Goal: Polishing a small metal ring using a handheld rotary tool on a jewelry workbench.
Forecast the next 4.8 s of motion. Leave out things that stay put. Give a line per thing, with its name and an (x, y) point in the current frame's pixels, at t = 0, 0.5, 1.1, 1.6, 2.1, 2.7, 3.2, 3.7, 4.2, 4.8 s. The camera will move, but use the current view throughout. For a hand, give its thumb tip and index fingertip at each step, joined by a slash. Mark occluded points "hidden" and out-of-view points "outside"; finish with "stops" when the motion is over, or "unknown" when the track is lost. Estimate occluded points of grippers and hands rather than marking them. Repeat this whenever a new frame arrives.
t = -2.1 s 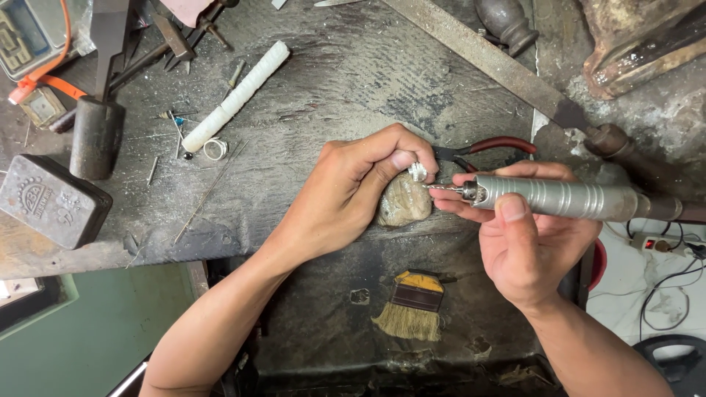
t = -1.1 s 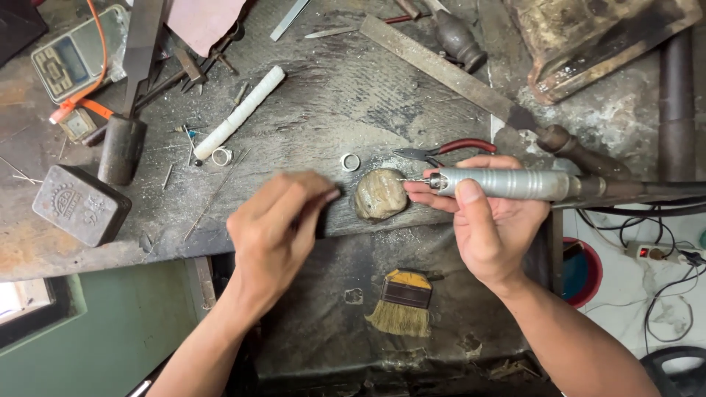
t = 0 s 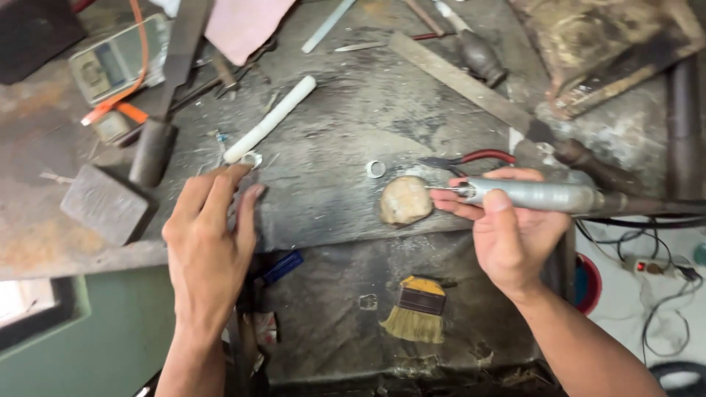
small silver ring: (375, 169) (375, 169) (375, 169) (375, 169) (409, 183) stops
white wax stick: (270, 120) (273, 115) (411, 194) (330, 99) (329, 108) stops
left hand: (254, 185)/(250, 169) (263, 128)/(256, 122) (398, 218)/(402, 195) (360, 180)/(378, 156) (424, 190)/(417, 175) (409, 183)/(421, 173) (405, 182)/(420, 172) (408, 181)/(418, 168) (415, 186)/(403, 191) (407, 185)/(411, 182)
right hand: (488, 194)/(488, 177) (488, 196)/(488, 179) (476, 204)/(481, 181) (492, 194)/(503, 171) (497, 194)/(529, 166) (518, 193)/(529, 169) (509, 188)/(525, 166) (492, 195)/(503, 172) (493, 194)/(507, 173) (488, 191)/(500, 175)

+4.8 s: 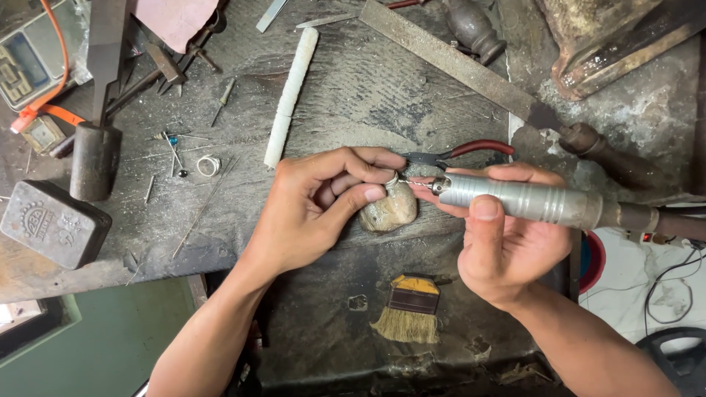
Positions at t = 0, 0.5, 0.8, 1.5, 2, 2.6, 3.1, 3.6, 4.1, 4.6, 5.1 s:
silver handheld rotary tool: (525, 201) (526, 201) (524, 203) (523, 207) (517, 218) stops
left hand: (383, 190)/(387, 185) (382, 185)/(367, 191) (386, 183)/(359, 193) (383, 181)/(347, 190) (381, 180)/(353, 190) (381, 177)/(358, 191) (381, 178)/(359, 193) stops
right hand: (478, 195)/(493, 172) (481, 200)/(502, 178) (476, 199)/(499, 179) (478, 203)/(500, 181) (452, 205)/(491, 183) (451, 206)/(490, 182) (449, 207)/(489, 181) (449, 204)/(501, 181) (448, 201)/(495, 180) (442, 203)/(493, 179) (448, 203)/(487, 178)

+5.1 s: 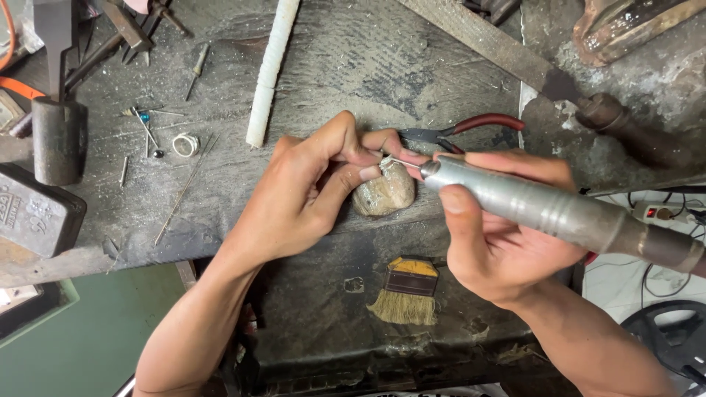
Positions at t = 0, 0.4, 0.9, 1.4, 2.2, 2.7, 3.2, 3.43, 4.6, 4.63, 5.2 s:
silver handheld rotary tool: (532, 204) (555, 199) (540, 201) (547, 198) (537, 199) (533, 200) (524, 204) stops
left hand: (375, 157)/(353, 173) (373, 157)/(345, 169) (374, 155)/(357, 169) (367, 156)/(366, 163) (378, 162)/(361, 166) (375, 160)/(348, 169) (373, 158)/(349, 171) (371, 159)/(350, 170) (371, 164)/(345, 175) stops
right hand: (449, 185)/(494, 156) (481, 190)/(505, 153) (466, 188)/(505, 153) (481, 186)/(514, 152) (464, 189)/(495, 155) (464, 186)/(497, 153) (452, 188)/(490, 160) (450, 187)/(488, 157) (427, 173)/(471, 146) (427, 173)/(470, 146) (428, 180)/(468, 150)

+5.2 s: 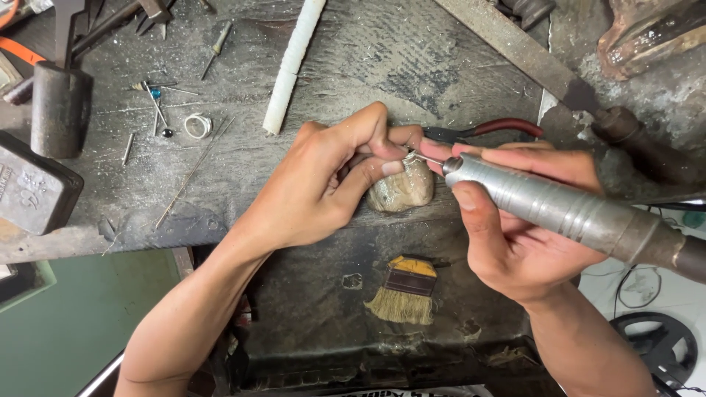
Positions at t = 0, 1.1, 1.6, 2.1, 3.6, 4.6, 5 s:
silver handheld rotary tool: (554, 207) (552, 193) (549, 197) (553, 206) (611, 140) (547, 206) (555, 195)
right hand: (458, 179)/(502, 152) (456, 172)/(497, 146) (455, 175)/(487, 149) (453, 181)/(496, 152) (511, 132)/(531, 100) (451, 182)/(490, 153) (469, 177)/(497, 150)

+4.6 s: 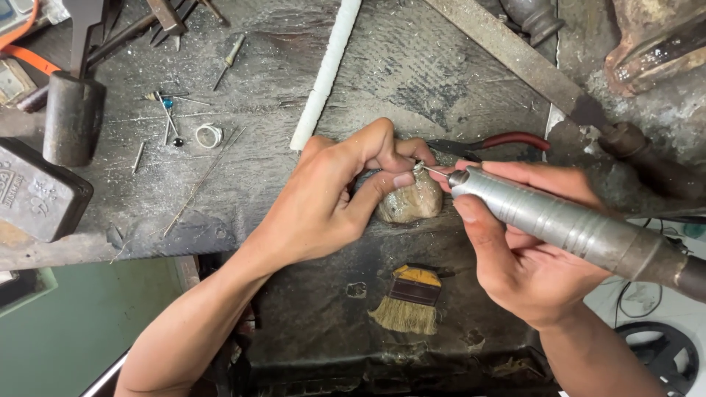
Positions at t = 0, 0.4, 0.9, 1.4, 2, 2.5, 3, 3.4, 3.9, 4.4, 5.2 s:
silver handheld rotary tool: (558, 222) (566, 211) (567, 204) (567, 204) (583, 217) (585, 215) (581, 213) (579, 193) (579, 187) (580, 186) (572, 205)
small silver ring: (418, 168) (419, 168) (419, 169) (424, 169) (419, 166) (418, 163) (427, 171) (428, 178) (429, 181) (420, 166) (421, 168)
left hand: (407, 173)/(388, 180) (407, 168)/(385, 180) (412, 170)/(385, 181) (415, 171)/(388, 181) (412, 171)/(401, 166) (417, 177)/(401, 172) (430, 194)/(418, 153) (428, 198)/(416, 157) (429, 194)/(423, 165) (413, 173)/(420, 159) (417, 178)/(411, 176)
right hand: (462, 196)/(501, 168) (480, 192)/(508, 165) (465, 188)/(496, 161) (462, 193)/(495, 161) (503, 207)/(528, 171) (513, 207)/(532, 172) (515, 210)/(527, 175) (524, 193)/(533, 158) (524, 190)/(536, 151) (541, 188)/(556, 159) (518, 195)/(536, 169)

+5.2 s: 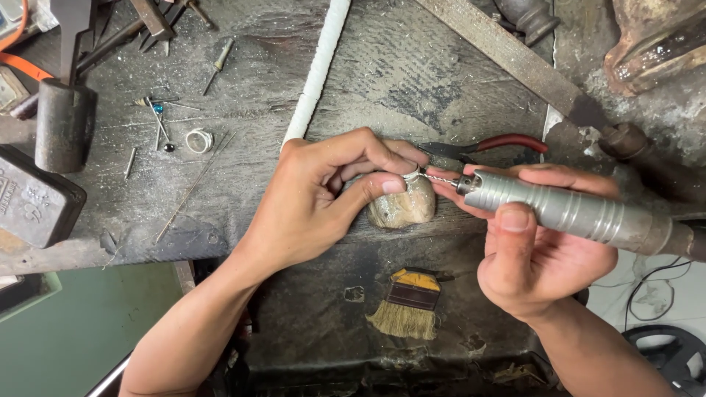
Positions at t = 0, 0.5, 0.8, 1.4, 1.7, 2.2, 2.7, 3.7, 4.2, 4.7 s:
silver handheld rotary tool: (567, 212) (562, 232) (552, 238) (548, 240) (577, 242) (566, 231) (567, 227) (566, 220) stops
left hand: (406, 183)/(400, 181) (398, 175)/(378, 189) (397, 175)/(373, 191) (402, 178)/(380, 189) (401, 176)/(383, 185) (400, 176)/(396, 179) (401, 178)/(405, 170) (397, 175)/(400, 175) (392, 173)/(402, 174) (402, 176)/(380, 188)
right hand: (510, 200)/(530, 173) (474, 206)/(506, 181) (465, 202)/(507, 178) (460, 211)/(497, 180) (491, 209)/(532, 185) (489, 211)/(525, 181) (488, 208)/(521, 177) (493, 201)/(524, 174) stops

